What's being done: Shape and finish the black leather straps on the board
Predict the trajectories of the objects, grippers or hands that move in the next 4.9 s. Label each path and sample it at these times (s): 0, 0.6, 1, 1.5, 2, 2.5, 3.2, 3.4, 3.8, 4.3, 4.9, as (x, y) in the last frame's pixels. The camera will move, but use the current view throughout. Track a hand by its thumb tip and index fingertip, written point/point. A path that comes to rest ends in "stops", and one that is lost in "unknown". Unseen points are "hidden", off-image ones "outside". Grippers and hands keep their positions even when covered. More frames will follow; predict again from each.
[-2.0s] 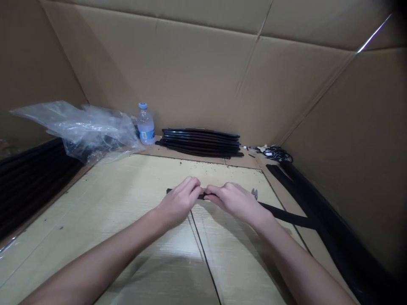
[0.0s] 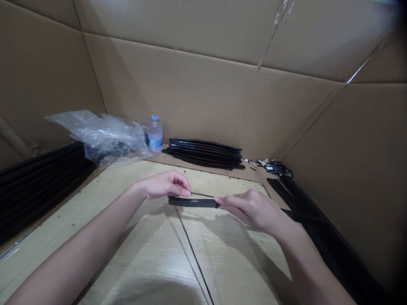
black leather strap: (238, 206) (278, 244) outside outside outside outside hidden outside outside outside outside
thin black cord: (192, 250) (228, 274) outside hidden hidden hidden hidden hidden hidden hidden hidden
left hand: (190, 196)/(190, 196) (225, 234)/(221, 245) outside/(261, 273) outside outside outside outside outside outside outside outside
right hand: (226, 205)/(221, 205) (271, 248)/(259, 226) outside outside outside outside outside outside outside outside outside

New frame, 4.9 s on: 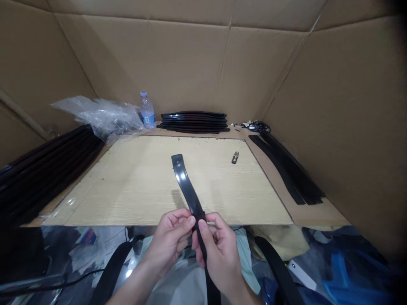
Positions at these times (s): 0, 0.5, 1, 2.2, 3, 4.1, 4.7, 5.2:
black leather strap: (201, 239) (202, 238) (203, 238) (200, 238) (200, 237) (199, 238) (200, 220) (197, 216)
left hand: (196, 217)/(196, 222) (200, 221)/(199, 216) (199, 219)/(192, 223) (197, 212)/(187, 221) (192, 211)/(184, 221) (194, 216)/(186, 220) (189, 202)/(182, 205) (194, 214)/(183, 208)
right hand: (200, 222)/(197, 228) (201, 217)/(201, 226) (203, 217)/(205, 234) (198, 218)/(200, 227) (200, 217)/(200, 224) (197, 219)/(197, 227) (195, 200)/(193, 203) (199, 214)/(195, 211)

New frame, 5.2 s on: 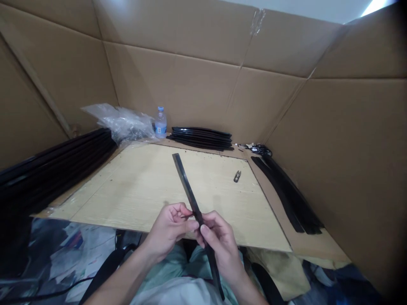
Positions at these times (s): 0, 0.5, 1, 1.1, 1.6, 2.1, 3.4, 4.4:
black leather strap: (201, 226) (199, 238) (196, 233) (195, 233) (197, 232) (200, 230) (197, 231) (214, 241)
left hand: (199, 224)/(188, 218) (198, 236)/(197, 231) (186, 211)/(181, 214) (185, 209)/(179, 213) (190, 213)/(184, 214) (188, 212)/(178, 213) (191, 218)/(183, 216) (206, 229)/(201, 235)
right hand: (203, 225)/(199, 222) (190, 252)/(200, 244) (200, 227)/(194, 221) (199, 227)/(193, 218) (193, 241)/(197, 233) (205, 223)/(207, 231) (199, 234)/(194, 231) (211, 221)/(214, 233)

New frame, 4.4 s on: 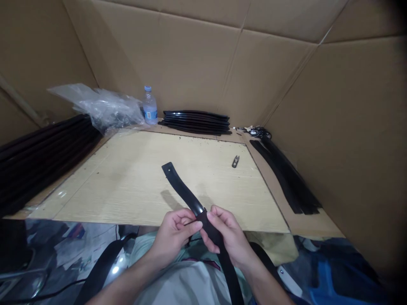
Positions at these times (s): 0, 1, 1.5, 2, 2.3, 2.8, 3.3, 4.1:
black leather strap: (212, 232) (208, 240) (208, 239) (206, 236) (206, 236) (205, 236) (204, 231) (198, 223)
left hand: (203, 221)/(198, 226) (195, 232)/(190, 228) (200, 225)/(192, 228) (197, 215)/(187, 224) (197, 216)/(188, 223) (194, 213)/(185, 222) (194, 214)/(189, 219) (196, 215)/(185, 214)
right hand: (208, 212)/(211, 224) (197, 244)/(210, 242) (202, 224)/(205, 229) (202, 220)/(199, 222) (201, 218)/(200, 220) (199, 219)/(197, 220) (204, 217)/(199, 221) (198, 223)/(198, 211)

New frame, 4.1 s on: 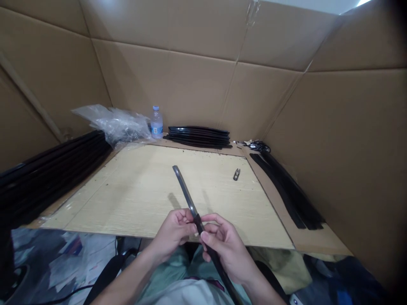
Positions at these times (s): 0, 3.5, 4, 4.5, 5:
black leather strap: (203, 235) hidden hidden (161, 197) (197, 172)
thin black cord: (207, 280) hidden hidden hidden (204, 209)

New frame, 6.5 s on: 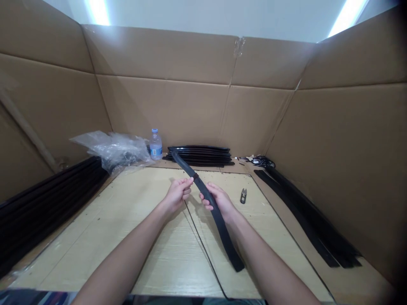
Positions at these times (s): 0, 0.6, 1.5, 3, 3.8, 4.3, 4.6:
black leather strap: (211, 203) (206, 212) (210, 216) (210, 205) (206, 206) (208, 208) (210, 208)
right hand: (206, 184)/(206, 189) (196, 203)/(197, 199) (195, 195)/(192, 192) (203, 192)/(203, 189) (202, 190)/(202, 195) (198, 195)/(199, 196) (204, 188)/(203, 194)

